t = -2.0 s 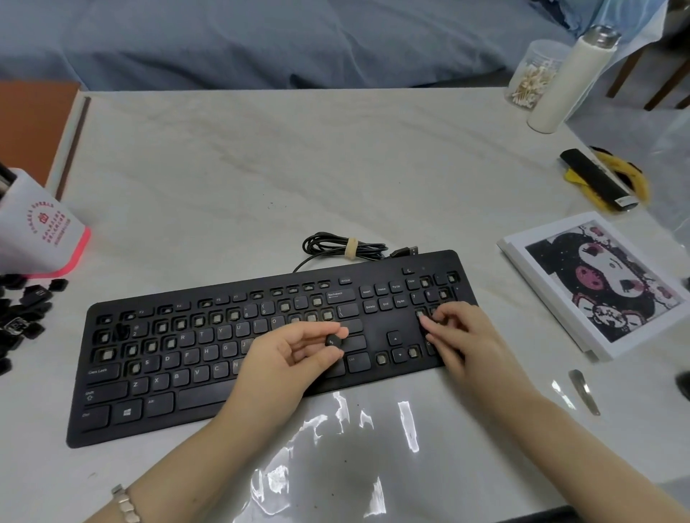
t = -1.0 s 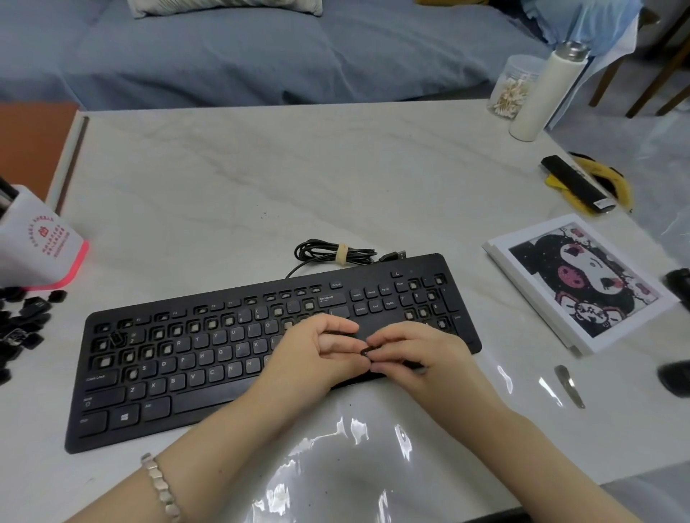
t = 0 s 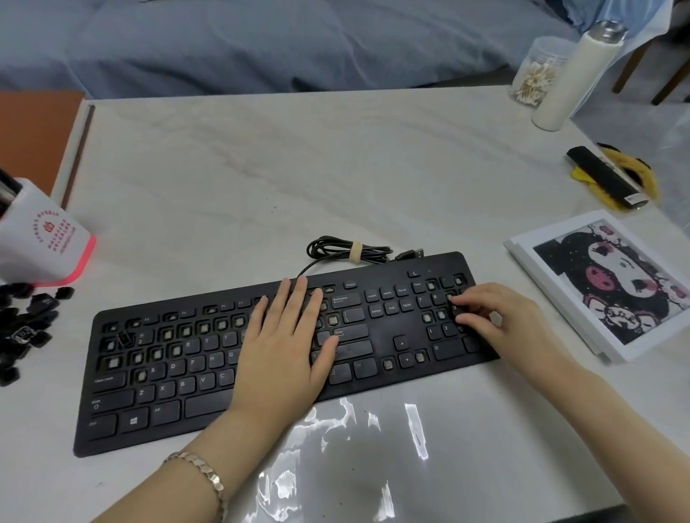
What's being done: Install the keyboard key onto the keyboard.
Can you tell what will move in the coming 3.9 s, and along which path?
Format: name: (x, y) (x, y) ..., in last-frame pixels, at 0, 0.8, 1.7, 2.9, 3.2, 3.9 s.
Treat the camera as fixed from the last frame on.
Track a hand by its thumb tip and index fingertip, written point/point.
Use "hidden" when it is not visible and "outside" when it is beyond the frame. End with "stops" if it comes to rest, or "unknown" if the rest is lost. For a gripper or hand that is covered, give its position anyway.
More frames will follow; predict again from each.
black square keycap: (455, 310) (441, 313) hidden (426, 316) stops
small black keycap: (125, 339) (125, 339) (125, 339) (120, 339) (123, 350) (225, 361)
left hand: (334, 325)/(313, 298) (329, 333)/(312, 297) (329, 329)/(312, 301) (114, 334)/(126, 344) (116, 344)/(143, 359) (138, 340)/(155, 335)
right hand: (457, 316)/(447, 302) (446, 315)/(436, 306) (440, 327)/(439, 314) (181, 352)/(148, 335) (126, 362)/(88, 339) (231, 367)/(211, 372)

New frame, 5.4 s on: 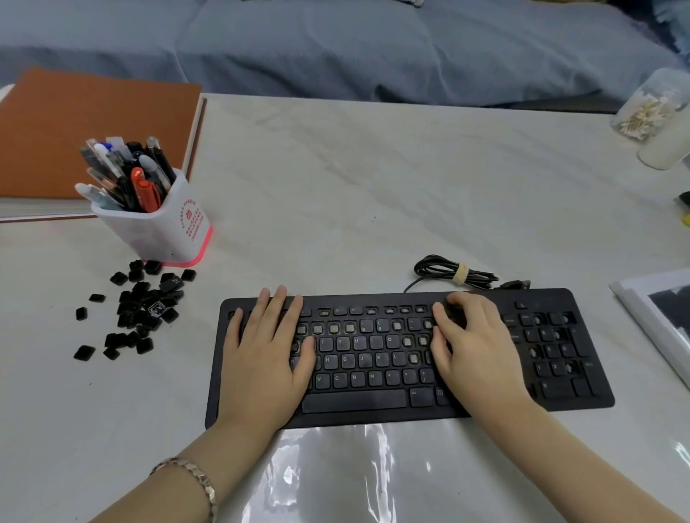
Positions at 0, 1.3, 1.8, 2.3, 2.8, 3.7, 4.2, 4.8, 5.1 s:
small black keycap: hidden hidden hidden (109, 324) (188, 313) (288, 343) (295, 361) (224, 315) (221, 318)
black square keycap: hidden hidden hidden (158, 329) (239, 327) hidden hidden hidden hidden
black square keycap: (84, 353) hidden hidden (72, 357) (96, 327) hidden hidden hidden hidden
left hand: (304, 334)/(295, 302) (106, 361)/(105, 364) (103, 375)/(106, 359) (83, 355)/(94, 345) (112, 311)/(129, 294) (297, 347)/(302, 339) (271, 341)/(279, 347) (217, 311)/(230, 326) (222, 308)/(230, 323)
right hand: (443, 323)/(444, 308) (117, 353)/(140, 329) (143, 336)/(142, 326) (152, 311)/(125, 320) (217, 305)/(201, 308) (297, 350)/(285, 343) (301, 363)/(297, 358) (229, 309)/(231, 300) (229, 306)/(229, 300)

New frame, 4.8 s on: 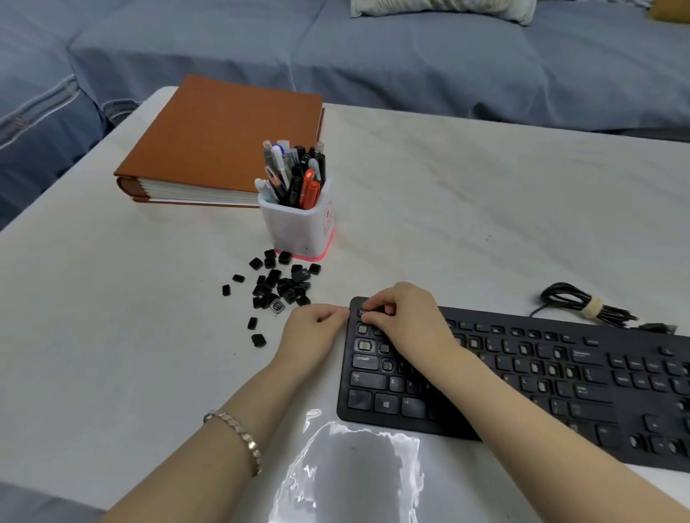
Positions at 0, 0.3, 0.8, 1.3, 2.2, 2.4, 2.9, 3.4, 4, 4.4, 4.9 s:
black square keycap: hidden hidden hidden (447, 358) (425, 361) (431, 373) (417, 394) (430, 344) (417, 348) stops
left hand: (347, 306)/(357, 322) (352, 305)/(357, 319) (367, 304)/(346, 323) (365, 308)/(369, 309) (433, 374)/(442, 343) (452, 391)/(441, 360) (435, 410)/(409, 402) (326, 366)/(339, 353) (349, 363)/(349, 361) (347, 360)/(356, 349) (341, 359)/(351, 348)
right hand: (360, 307)/(359, 298) (360, 304)/(356, 298) (436, 339)/(417, 313) (444, 336)/(421, 355) (447, 360)/(426, 379) (445, 372)/(426, 382) (407, 408)/(415, 392) (422, 350)/(423, 335) (407, 349)/(406, 330) (408, 343)/(407, 327) (412, 343)/(422, 351)

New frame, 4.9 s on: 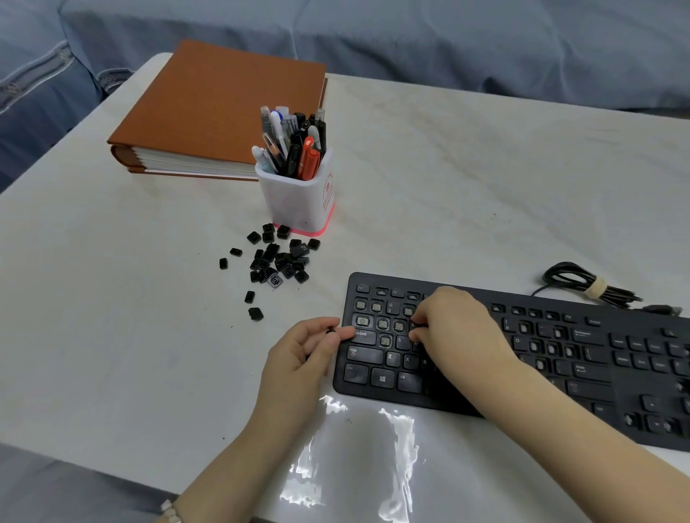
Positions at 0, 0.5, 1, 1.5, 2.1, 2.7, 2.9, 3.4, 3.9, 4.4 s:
small black keycap: (331, 329) (345, 317) (371, 331) (430, 340) (498, 351) (515, 338) (537, 311) (517, 310) (520, 311) (523, 312)
black square keycap: hidden hidden hidden hidden hidden hidden hidden hidden (429, 328) (412, 331)
left hand: (338, 333)/(348, 322) (342, 327)/(367, 302) (363, 336)/(372, 323) (426, 355)/(431, 344) (489, 349)/(496, 353) (477, 331)/(497, 333) (425, 337)/(454, 313) (433, 331)/(431, 326) (433, 345)/(444, 311) (407, 337)/(431, 315)
right hand: (410, 319)/(421, 327) (420, 342)/(420, 329) (417, 337)/(409, 336) (416, 346)/(419, 339) (488, 359)/(483, 350) (507, 345)/(505, 334) (529, 310)/(526, 301) (513, 303)/(510, 307) (532, 358)/(518, 323) (505, 339)/(486, 320)

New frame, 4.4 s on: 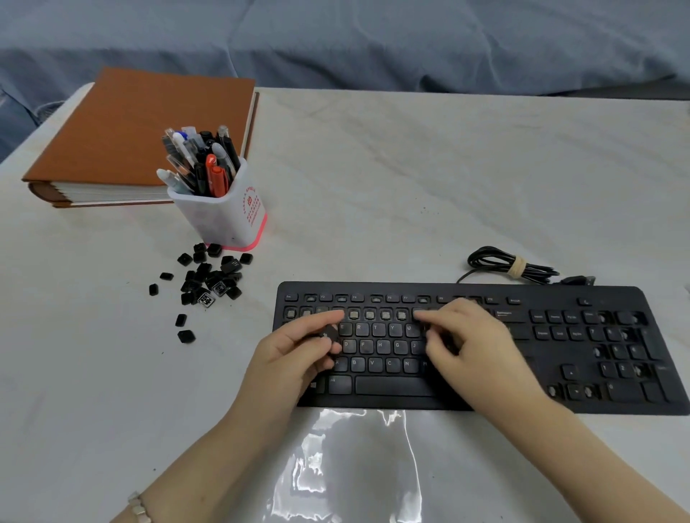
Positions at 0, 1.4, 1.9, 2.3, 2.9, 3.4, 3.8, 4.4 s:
black square keycap: (330, 333) (402, 313) stops
black square keycap: hidden hidden hidden hidden (427, 333) (441, 361) (495, 343) (498, 318)
left hand: (327, 340)/(345, 315) (328, 333)/(307, 297) stops
right hand: (426, 329)/(409, 313) (399, 312)/(393, 301) (430, 375)/(418, 329) (421, 332)/(405, 298) (445, 346)/(407, 307) (447, 355)/(434, 346) (488, 355)/(485, 330) (496, 326)/(487, 304)

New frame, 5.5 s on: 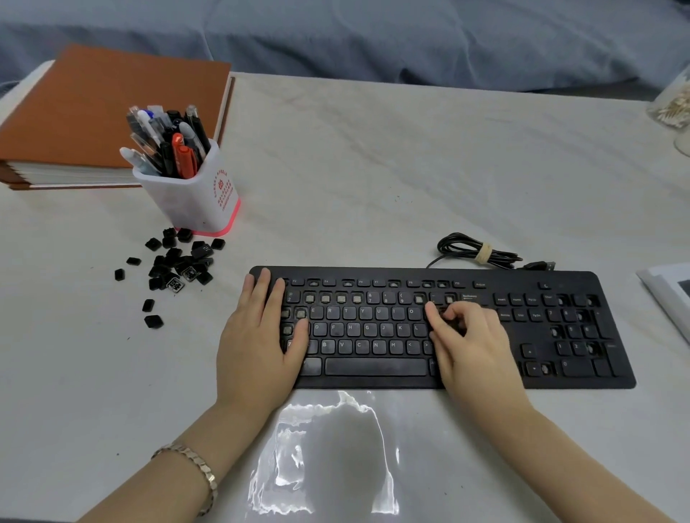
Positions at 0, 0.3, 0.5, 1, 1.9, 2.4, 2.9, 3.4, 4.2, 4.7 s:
black square keycap: hidden hidden hidden (437, 307) (449, 314) (449, 314) (450, 313) (450, 313) (450, 313) hidden
small black keycap: (148, 305) (148, 305) (148, 305) (148, 305) (148, 305) (148, 305) (148, 305) (148, 305) (126, 314) (221, 315)
black square keycap: (153, 321) (153, 321) (153, 321) (153, 321) (153, 321) (153, 321) (153, 321) (153, 321) (114, 325) (210, 329)
black square keycap: (176, 285) (176, 285) (176, 285) (176, 285) (176, 285) (176, 285) (176, 285) (176, 285) (170, 281) (282, 297)
left hand: (300, 317)/(277, 285) (300, 317)/(276, 284) (301, 317)/(277, 283) (299, 317)/(277, 283) (300, 317)/(278, 284) (300, 316)/(278, 284) (303, 317)/(280, 280) (170, 312)/(156, 296) (132, 302)/(133, 304) (224, 305)/(229, 306)
right hand: (440, 328)/(433, 304) (437, 336)/(434, 310) (437, 341)/(433, 317) (431, 308)/(427, 296) (446, 319)/(443, 308) (452, 328)/(447, 318) (461, 328)/(442, 318) (256, 304)/(236, 299) (175, 275)/(158, 274) (289, 310)/(287, 286)

